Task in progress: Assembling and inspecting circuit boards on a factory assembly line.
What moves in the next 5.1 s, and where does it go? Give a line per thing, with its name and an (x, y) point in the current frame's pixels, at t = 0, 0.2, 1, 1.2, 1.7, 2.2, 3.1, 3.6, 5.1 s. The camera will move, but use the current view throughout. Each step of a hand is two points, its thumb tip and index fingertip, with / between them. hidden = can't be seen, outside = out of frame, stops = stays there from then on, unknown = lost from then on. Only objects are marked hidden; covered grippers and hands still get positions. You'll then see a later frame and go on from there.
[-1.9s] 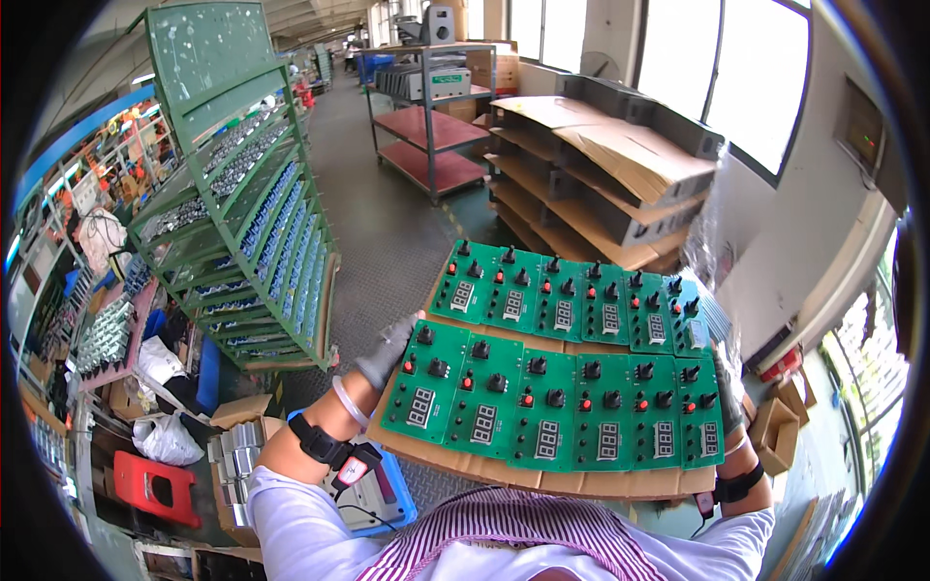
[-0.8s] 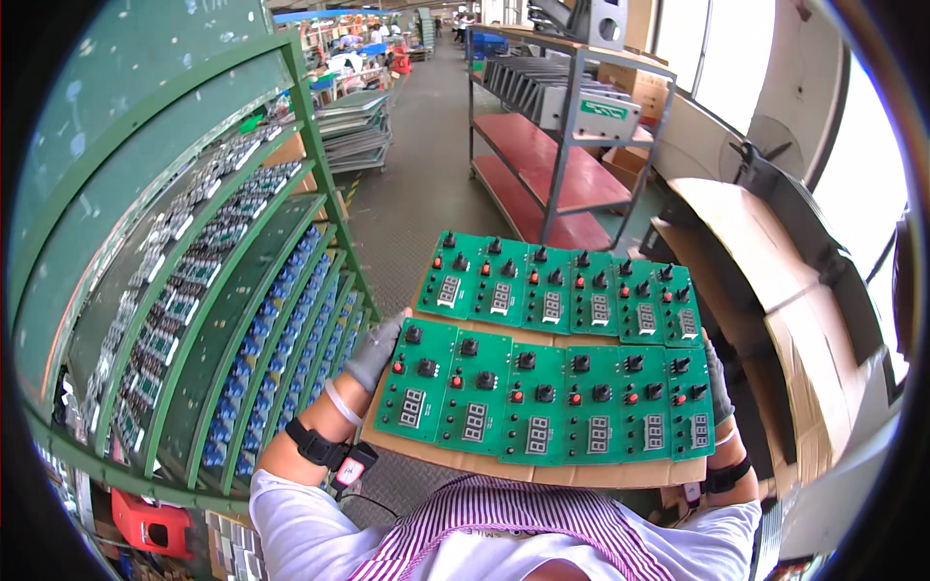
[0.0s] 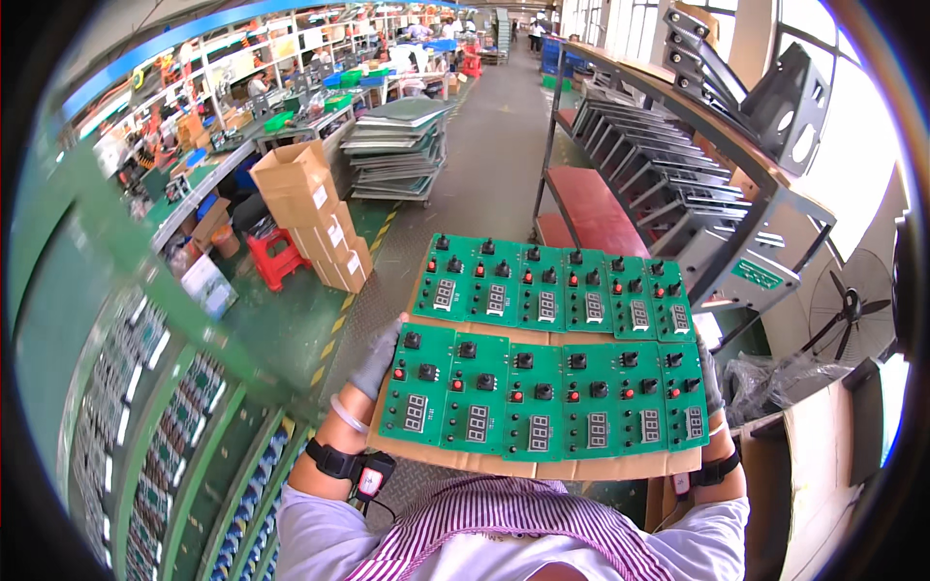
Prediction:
cardboard tray of green circuit boards: (549, 346) (509, 280) (434, 145) (426, 128) (367, 103) (327, 100) (256, 128) stops
left hand: (402, 311)/(421, 324) (377, 259)/(396, 273) (371, 151)/(379, 157) (371, 131)/(380, 139) (320, 112)/(327, 113) (287, 117)/(293, 118) (233, 146)/(237, 150) (262, 133)/(262, 139) (255, 140)/(257, 144)

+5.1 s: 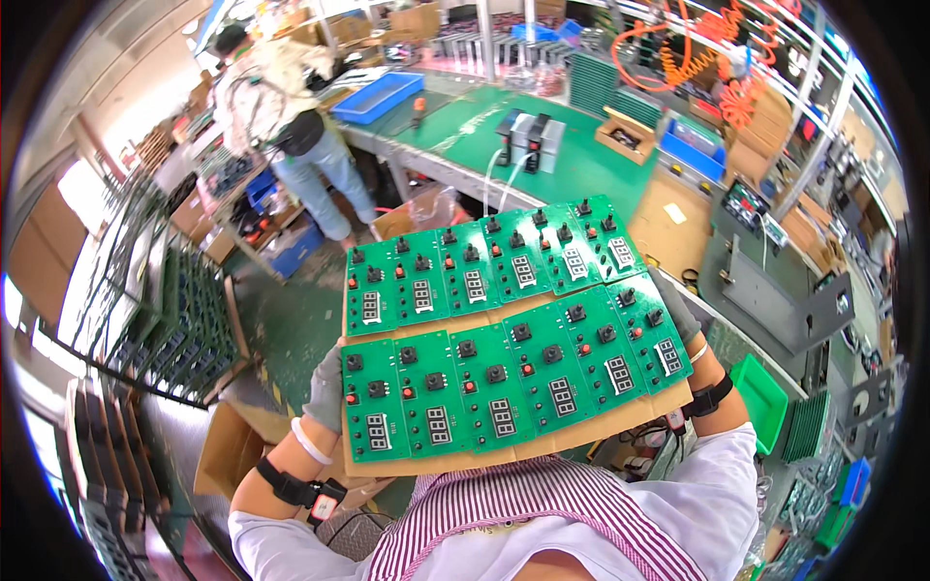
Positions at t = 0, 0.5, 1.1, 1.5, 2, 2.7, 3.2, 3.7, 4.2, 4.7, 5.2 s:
cardboard tray of green circuit boards: (501, 322) (587, 262) (625, 233) (634, 224) (630, 243) (620, 233) (613, 235) (607, 216) (602, 213) (600, 215) (572, 195)
finned heat sink with black bracket: (516, 135) (516, 135) (516, 135) (516, 135) (516, 135) (505, 117) (505, 99) stops
finned heat sink with black bracket: (545, 142) (545, 142) (545, 142) (545, 142) (545, 142) (545, 142) (541, 147) (533, 121) (530, 111) stops
left hand: (339, 338)/(368, 341) (485, 237)/(500, 251) (554, 201)/(559, 214) (567, 195)/(567, 205) (513, 134)/(504, 122) (499, 101)/(496, 105) (527, 153)/(526, 154) (523, 120)/(520, 120) (527, 174)/(527, 183) (529, 176)/(534, 190) (490, 214)/(491, 218)
right hand: (640, 263)/(611, 262) (682, 257)/(663, 264) (695, 257)/(681, 261) (697, 263)/(687, 265) (703, 261)/(687, 260) (691, 264)/(679, 266) (670, 274)/(669, 275) (658, 255)/(663, 254) (672, 249)/(660, 263) (645, 253)/(646, 253) (632, 212)/(630, 220)

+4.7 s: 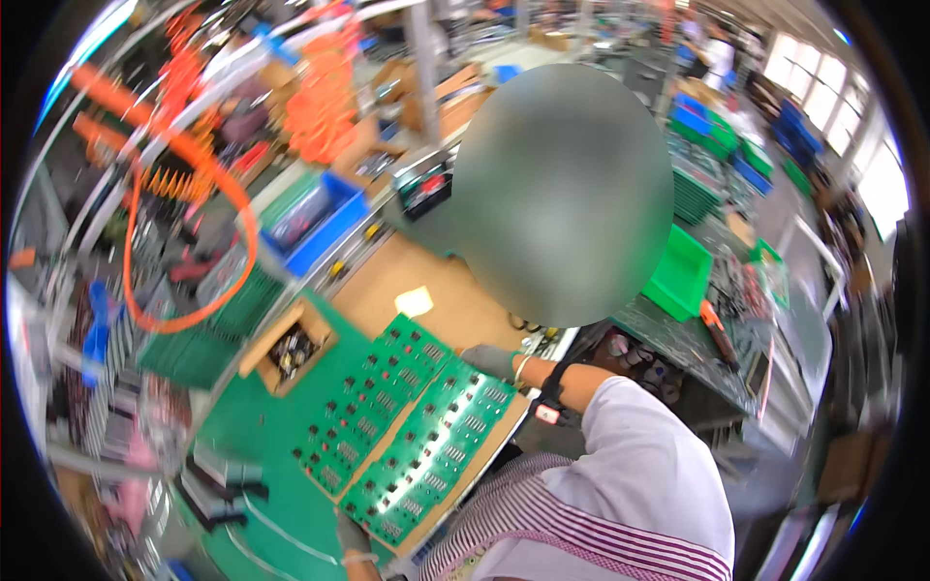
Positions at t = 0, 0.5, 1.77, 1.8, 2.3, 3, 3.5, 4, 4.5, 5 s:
cardboard tray of green circuit boards: (407, 428) (392, 476) (367, 457) (370, 457) (364, 450) stops
small thin blade tool: hidden hidden hidden hidden hidden hidden hidden (538, 421) (493, 431) (459, 485)
left hand: (333, 505)/(351, 497) (405, 563)/(403, 557) (480, 499)/(482, 484) (480, 499)/(482, 484) (458, 487)/(463, 477) (552, 459)/(549, 452) (547, 471)/(539, 459) (466, 483)/(454, 457) stops
right hand: (464, 372)/(459, 367) (410, 383)/(415, 384) (402, 334)/(394, 339) (425, 337)/(415, 341) (645, 407)/(637, 397) (733, 337)/(739, 336) (746, 331)/(739, 328) (563, 439)/(544, 413) (521, 445)/(502, 425) (486, 486)/(468, 474)

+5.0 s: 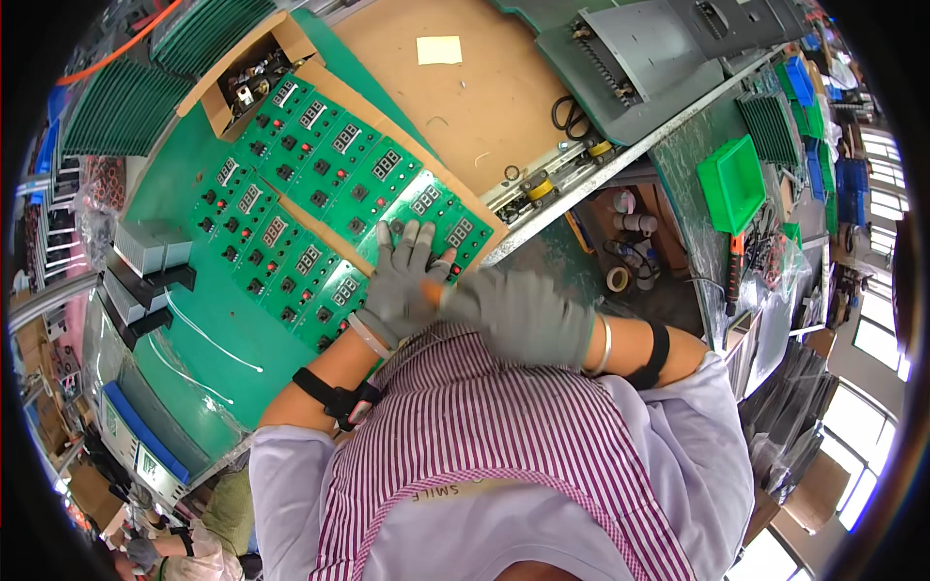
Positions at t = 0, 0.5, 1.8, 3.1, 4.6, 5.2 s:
small thin blade tool: (443, 302) (460, 194) (414, 249) (418, 170) (348, 109) (295, 99)
left hand: (446, 307)/(448, 257) (449, 304)/(451, 257) (449, 300)/(450, 252) (380, 233)/(379, 198) (309, 176)/(301, 147) (316, 179)/(311, 147)
right hand: (478, 315)/(460, 290) (491, 235)/(488, 201) (452, 272)/(424, 247) (456, 205)/(448, 175) (381, 127)/(373, 107) (329, 118)/(314, 104)

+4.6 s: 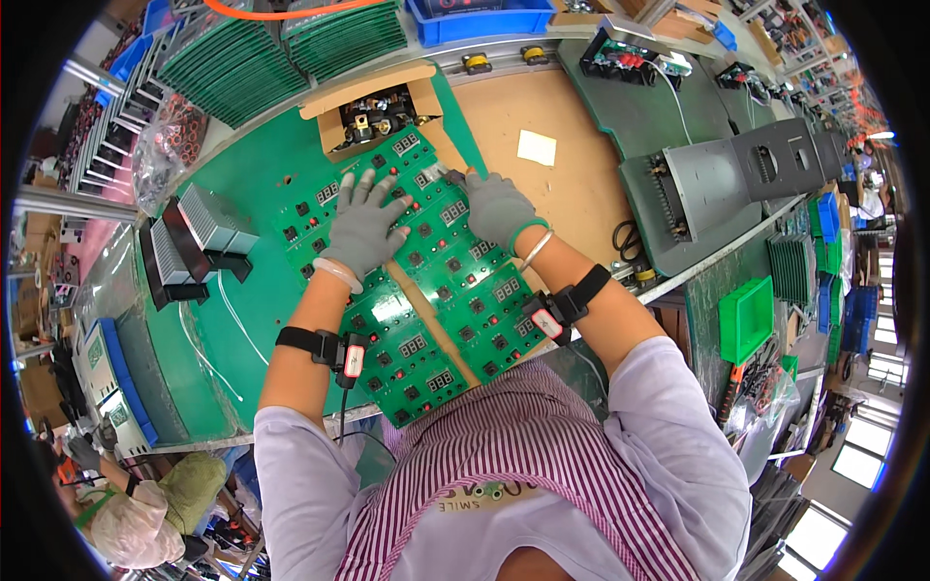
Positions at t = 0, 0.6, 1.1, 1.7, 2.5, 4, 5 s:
small thin blade tool: (453, 177) (414, 151) (431, 142) (374, 163) (544, 321) (439, 342) (420, 305)
left hand: (403, 226)/(403, 196) (404, 229)/(407, 197) (394, 199)/(391, 163) (391, 194)/(388, 166) (395, 414)/(393, 370) (407, 413)/(420, 375) (383, 373)/(379, 335)
right hand: (479, 206)/(475, 183) (441, 182)/(428, 162) (454, 172)/(453, 151) (413, 206)/(389, 180) (559, 360)/(550, 316) (458, 382)/(464, 357) (434, 348)/(442, 321)

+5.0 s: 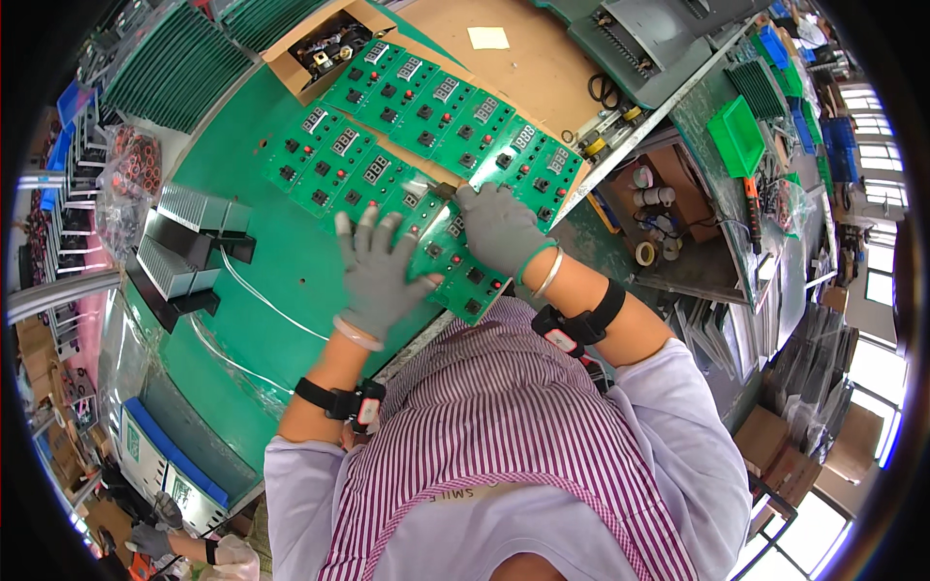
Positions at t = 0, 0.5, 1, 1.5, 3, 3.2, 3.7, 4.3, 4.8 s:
small thin blade tool: (445, 190) (428, 216) (407, 162) (409, 169) (328, 151) (346, 112) (330, 113) (335, 121) (327, 120)
left hand: (434, 277)/(415, 234) (415, 257)/(409, 219) (380, 238)/(369, 201) (376, 234)/(372, 200) (344, 204)/(342, 178) unknown
right hand: (475, 227)/(472, 199) (467, 235)/(456, 212) (437, 193)/(432, 168) (445, 203)/(437, 175) (369, 173)/(357, 158) (370, 139)/(372, 120) (362, 143)/(360, 123) (355, 144)/(354, 129) (356, 137)/(356, 118)

